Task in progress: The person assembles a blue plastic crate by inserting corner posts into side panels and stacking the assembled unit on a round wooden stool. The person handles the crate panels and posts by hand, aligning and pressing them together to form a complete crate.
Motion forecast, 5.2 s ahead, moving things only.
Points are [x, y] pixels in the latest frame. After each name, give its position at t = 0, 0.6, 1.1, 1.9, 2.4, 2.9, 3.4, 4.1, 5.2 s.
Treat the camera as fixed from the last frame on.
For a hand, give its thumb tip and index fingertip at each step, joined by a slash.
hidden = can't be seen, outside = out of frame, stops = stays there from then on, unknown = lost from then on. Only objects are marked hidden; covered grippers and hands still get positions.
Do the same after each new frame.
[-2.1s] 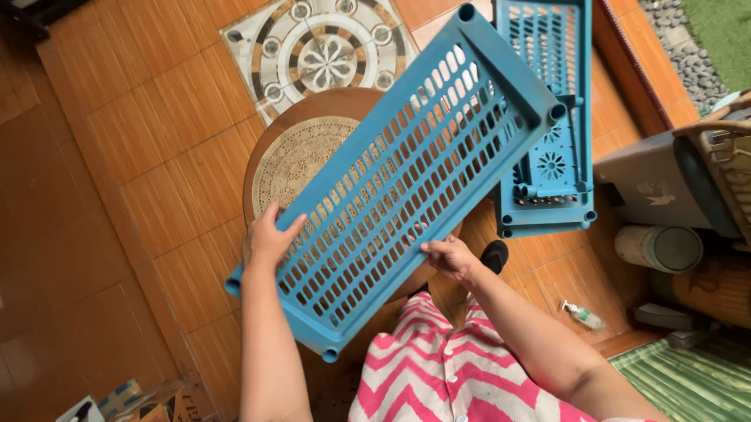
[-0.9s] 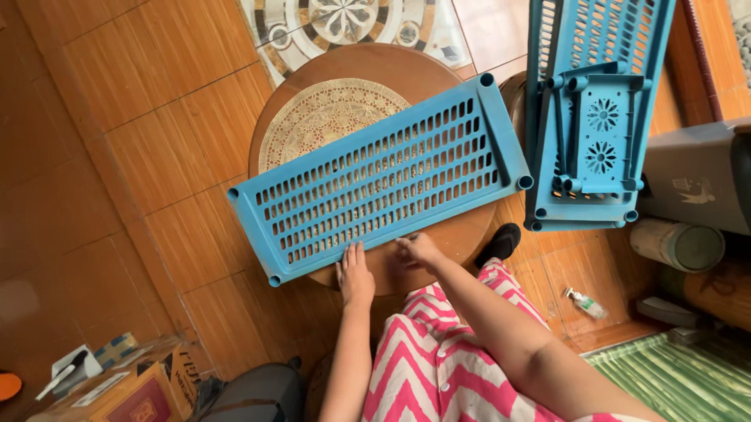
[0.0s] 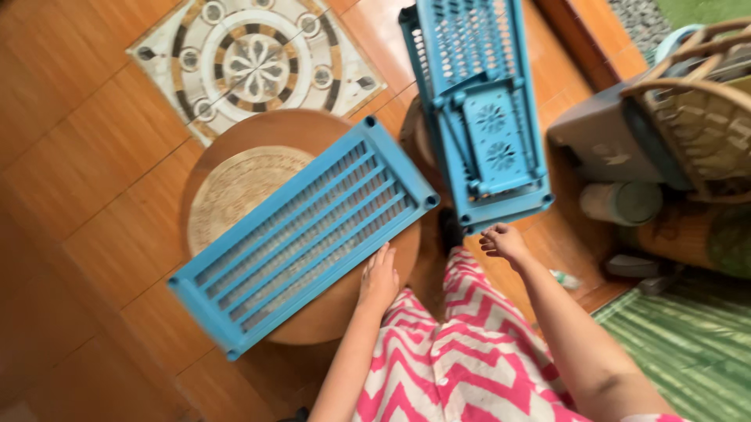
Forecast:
blue side panel with flower cutouts: [496, 137] [498, 135] [502, 137] [444, 139] [462, 148] [442, 153] [409, 176] [417, 161] [456, 171]
left hand: [394, 271]/[391, 248] [470, 232]/[468, 212] [471, 217]/[465, 200] [438, 224]/[436, 207] [408, 251]/[404, 227] [402, 247]/[405, 225] [401, 237]/[402, 228] [401, 235]/[402, 226] [409, 242]/[402, 228]
right hand: [483, 231]/[482, 234] [513, 177]/[510, 180] [529, 184]/[529, 184] [453, 216]/[453, 210] [456, 209]/[461, 205] [449, 207]/[452, 206] [438, 210]/[442, 201] [438, 209]/[446, 205] [464, 225]/[465, 222]

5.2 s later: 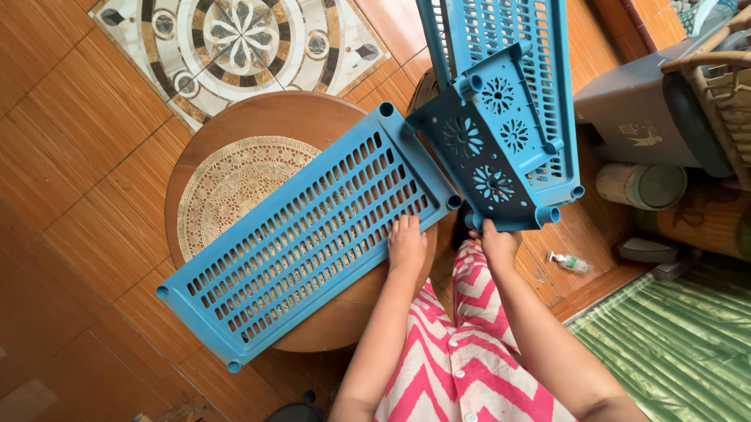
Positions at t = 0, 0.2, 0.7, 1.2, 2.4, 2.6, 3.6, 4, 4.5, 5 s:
blue side panel with flower cutouts: [481, 161] [476, 161] [443, 192] [447, 181] [486, 138] [469, 140] [434, 167] [430, 167] [431, 143] [430, 149]
left hand: [425, 235]/[418, 220] [424, 228]/[414, 215] [430, 214]/[420, 193] [430, 222]/[442, 207] [412, 241]/[409, 224] [409, 240]/[408, 227] [415, 241]/[411, 227] [383, 185]/[370, 158] [373, 167]/[351, 128] [364, 168]/[354, 128]
right hand: [486, 217]/[487, 213] [495, 216]/[501, 208] [515, 204]/[539, 192] [531, 219]/[494, 213] [484, 203]/[485, 199] [478, 200]/[479, 196] [463, 226]/[467, 205] [475, 132]/[480, 114] [399, 90]/[412, 69] [382, 105]/[397, 85]

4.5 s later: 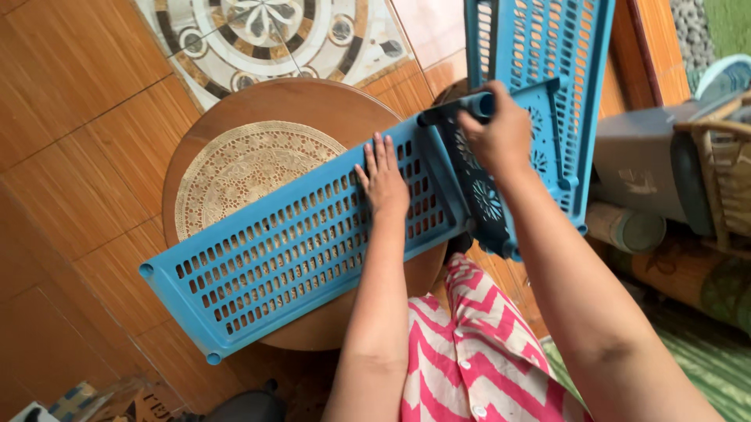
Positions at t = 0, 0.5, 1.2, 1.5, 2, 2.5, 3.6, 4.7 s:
blue side panel with flower cutouts: [475, 173] [475, 180] [467, 182] [448, 175] stops
blue side panel with flower cutouts: [535, 141] [535, 141] [535, 141] [535, 141] [535, 141] [552, 149] [529, 319] [405, 399]
left hand: [398, 178]/[384, 135] [388, 177]/[387, 134] [388, 176]/[388, 135] [400, 177]/[390, 142] [502, 292]/[508, 286] [526, 296]/[532, 288] [395, 348]/[394, 332] [422, 376]/[392, 341]
right hand: [456, 114]/[474, 95] [437, 126]/[458, 110] [424, 122]/[450, 112] [509, 122]/[514, 104] [548, 200]/[543, 213] [552, 204]/[553, 200] [610, 326]/[618, 303] [430, 391]/[428, 364]

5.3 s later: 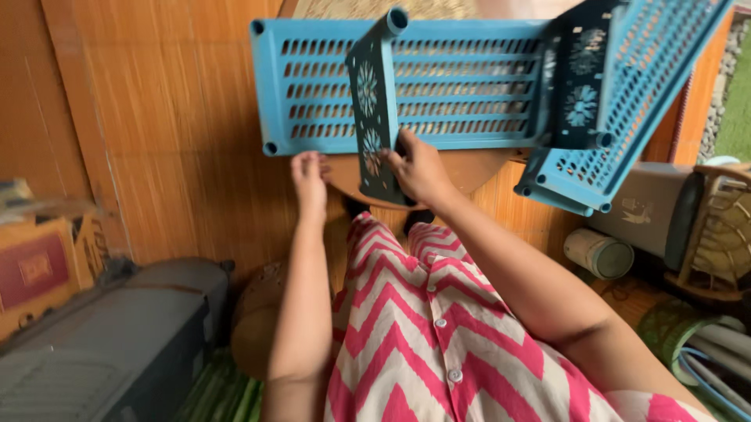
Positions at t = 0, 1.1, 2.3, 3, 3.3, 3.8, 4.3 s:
blue side panel with flower cutouts: [371, 117] [275, 89] [258, 100] [256, 92] [268, 109] [267, 118] [278, 120]
left hand: [313, 154]/[314, 154] [286, 167]/[283, 158] [288, 162]/[291, 165] [251, 109]/[244, 108] [265, 74]/[234, 52] [253, 90]/[226, 66] [266, 88]/[240, 63]
right hand: [384, 151]/[389, 140] [293, 123]/[294, 119] [266, 142]/[281, 137] [253, 142]/[271, 136] [296, 90]/[304, 103] [282, 65]/[283, 43] [285, 64]/[283, 40]

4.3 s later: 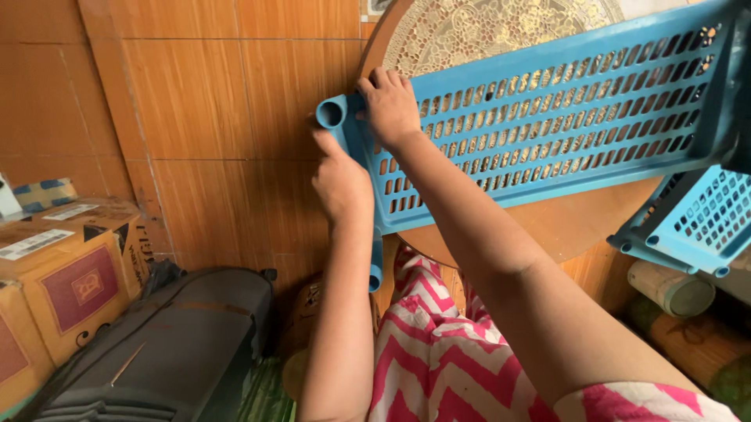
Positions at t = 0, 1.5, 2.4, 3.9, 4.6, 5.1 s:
blue side panel with flower cutouts: [354, 188] [398, 145] stops
long blue slotted shelf panel: [718, 205] [718, 205] outside outside outside outside
left hand: [343, 155]/[312, 127] [590, 287]/[600, 268] [641, 238]/[612, 206] [662, 306]/[647, 273] [582, 267]/[518, 238] [572, 250]/[554, 214]
right hand: [360, 115]/[359, 86] [706, 265]/[716, 260] [705, 245]/[730, 241] outside [666, 259]/[677, 251] [712, 246]/[716, 232]

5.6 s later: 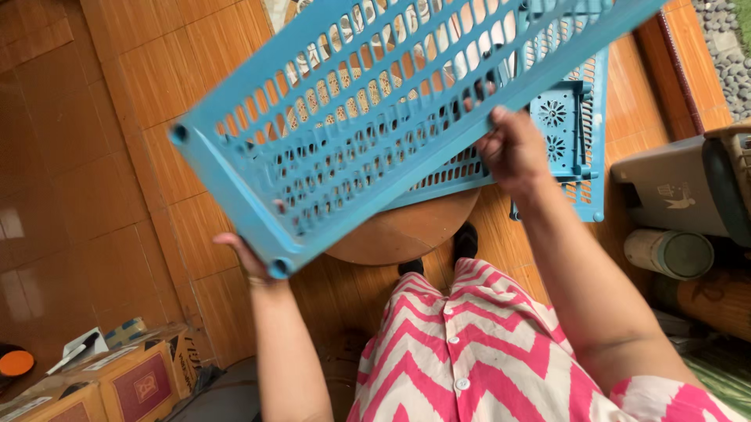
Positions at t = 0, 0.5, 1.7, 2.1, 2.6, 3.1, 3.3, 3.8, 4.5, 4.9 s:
long blue slotted shelf panel: [393, 94] [427, 110] [364, 141] [358, 142] [367, 140] [374, 140] [378, 137] [384, 135] stops
left hand: [247, 229]/[278, 202] [382, 192]/[395, 173] [362, 207]/[347, 191] [365, 207]/[350, 191] [361, 204]/[348, 189] [364, 208]/[355, 192] [372, 207]/[384, 205] [471, 131]/[471, 118] [497, 52]/[480, 48] [493, 53]/[480, 47]
right hand: [499, 108]/[489, 87] [415, 193]/[417, 170] [546, 160]/[541, 158] [540, 164]/[536, 163] [534, 166]/[531, 166] [541, 161]/[542, 158] [549, 162]/[549, 158] [566, 106]/[561, 101] [496, 66]/[481, 53] [475, 62]/[465, 78]

